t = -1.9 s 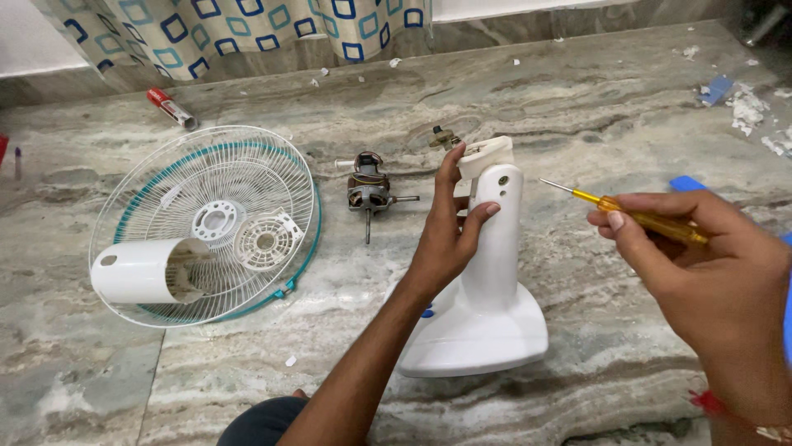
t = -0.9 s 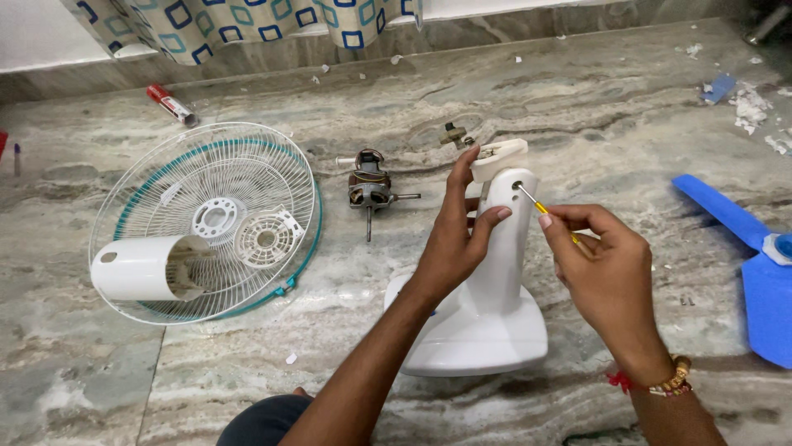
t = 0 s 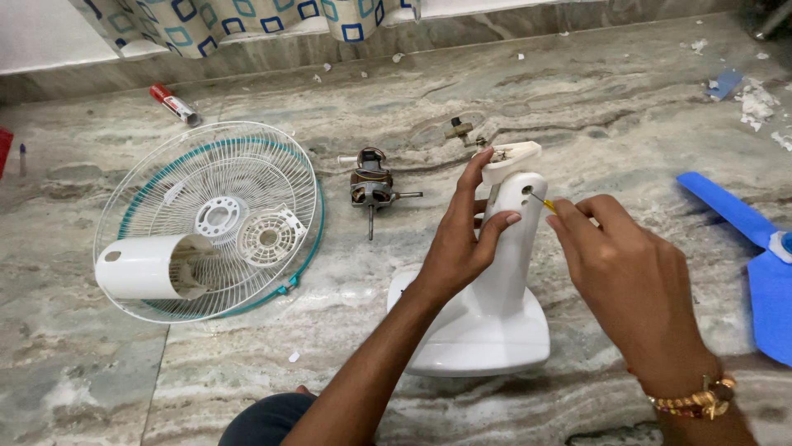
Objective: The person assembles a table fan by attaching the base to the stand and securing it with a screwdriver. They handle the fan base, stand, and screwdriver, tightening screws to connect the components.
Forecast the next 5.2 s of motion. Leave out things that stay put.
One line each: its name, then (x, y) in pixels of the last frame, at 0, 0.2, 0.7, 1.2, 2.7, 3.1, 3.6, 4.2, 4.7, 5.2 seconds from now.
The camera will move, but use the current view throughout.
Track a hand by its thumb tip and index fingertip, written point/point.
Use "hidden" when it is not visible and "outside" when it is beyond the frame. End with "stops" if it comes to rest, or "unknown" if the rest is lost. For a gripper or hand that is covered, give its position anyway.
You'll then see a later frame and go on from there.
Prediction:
yellow-handled screwdriver: (554, 209) (570, 212) (564, 201) (590, 219) (559, 209) (565, 207) (603, 220) (552, 212) (552, 212) (558, 211)
right hand: (554, 229)/(559, 211) (578, 226)/(557, 202) (570, 229)/(569, 202) (580, 219)/(585, 199) (565, 225)/(552, 204) (569, 228)/(570, 202) (592, 232)/(603, 206) (559, 217)/(553, 219) (552, 222)/(553, 211) (556, 225)/(559, 207)

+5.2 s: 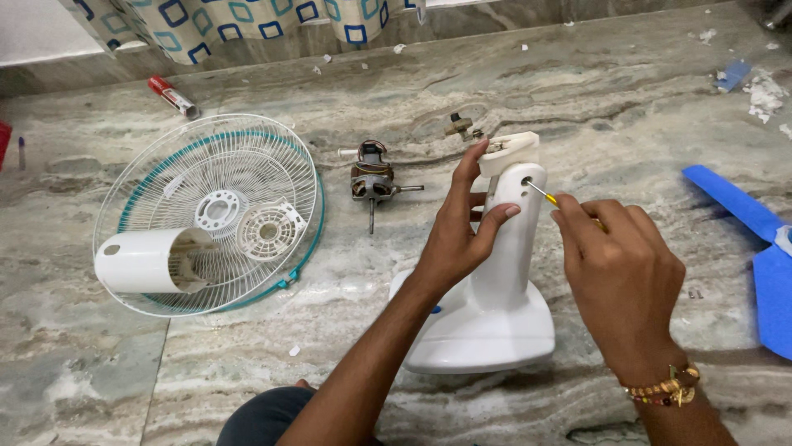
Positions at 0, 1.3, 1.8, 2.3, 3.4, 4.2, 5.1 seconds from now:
yellow-handled screwdriver: (561, 204) (568, 219) (554, 206) (554, 200) (565, 214) (563, 207) (575, 217)

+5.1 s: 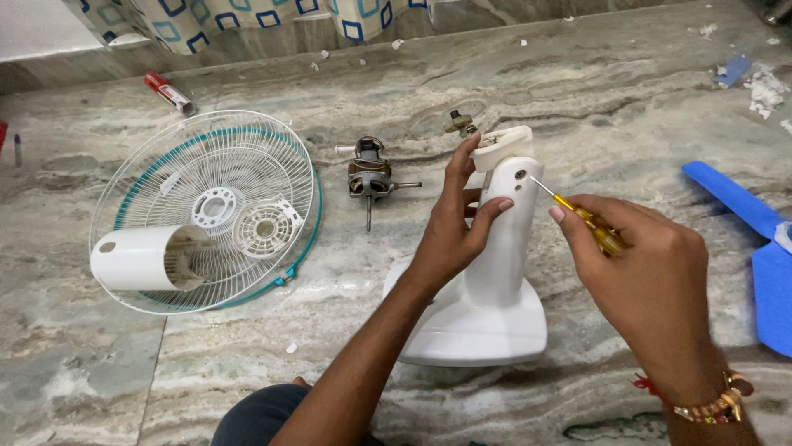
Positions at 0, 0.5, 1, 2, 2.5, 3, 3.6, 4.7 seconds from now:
yellow-handled screwdriver: (575, 213) (569, 213) (554, 205) (569, 215) (565, 211) (560, 199) (572, 210) (567, 209)
right hand: (562, 214)/(573, 201) (553, 211)/(562, 197) (549, 221)/(552, 199) (553, 209)/(567, 199) (549, 211)/(560, 196) (556, 220)/(563, 193) (557, 208)/(567, 200) (557, 217)/(568, 198)

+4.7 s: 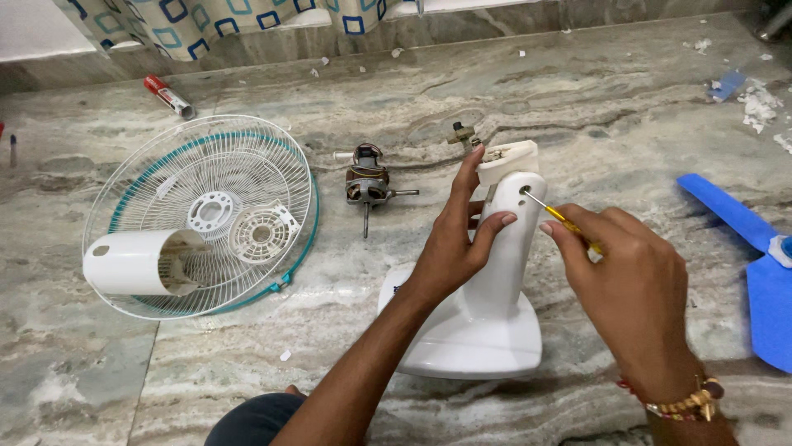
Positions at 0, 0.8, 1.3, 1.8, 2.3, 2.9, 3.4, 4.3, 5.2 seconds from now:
yellow-handled screwdriver: (563, 221) (563, 223) (551, 216) (579, 222) (558, 227) (560, 226) (555, 215) (561, 224) (571, 221)

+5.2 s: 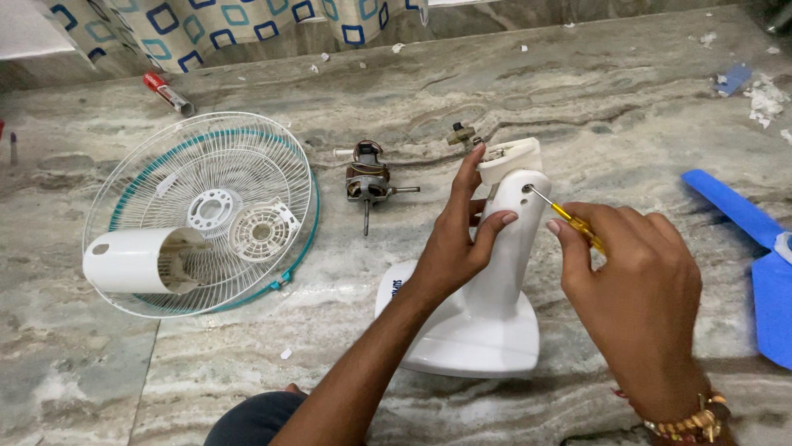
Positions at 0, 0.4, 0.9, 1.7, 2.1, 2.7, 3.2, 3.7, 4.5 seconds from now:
yellow-handled screwdriver: (570, 219) (564, 223) (560, 222) (564, 222) (558, 222) (552, 214) (554, 213) (566, 223) (570, 224)
right hand: (560, 226)/(569, 213) (553, 225)/(563, 216) (549, 226)/(559, 214) (555, 225)/(567, 220) (548, 224)/(558, 218) (556, 237)/(554, 210) (549, 231)/(554, 205) (556, 233)/(566, 210) (561, 223)/(569, 214)

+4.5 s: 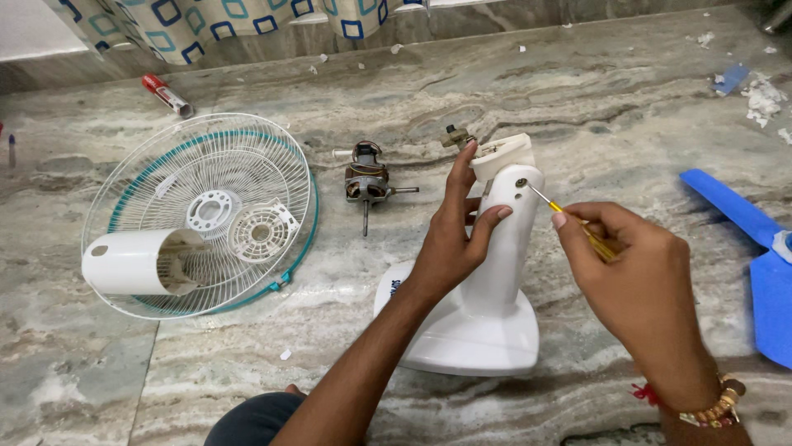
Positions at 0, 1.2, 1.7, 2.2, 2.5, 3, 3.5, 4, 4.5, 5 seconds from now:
yellow-handled screwdriver: (572, 222) (557, 206) (570, 220) (565, 221) (561, 216) (548, 213) (559, 215) (571, 225) (560, 219) (555, 211)
right hand: (563, 221)/(570, 212) (558, 225)/(561, 201) (563, 230)/(566, 208) (565, 223)/(569, 219) (559, 216)/(565, 212) (545, 228)/(552, 209) (550, 226)/(559, 206) (554, 227)/(568, 213) (549, 218)/(558, 217) (552, 224)/(558, 205)

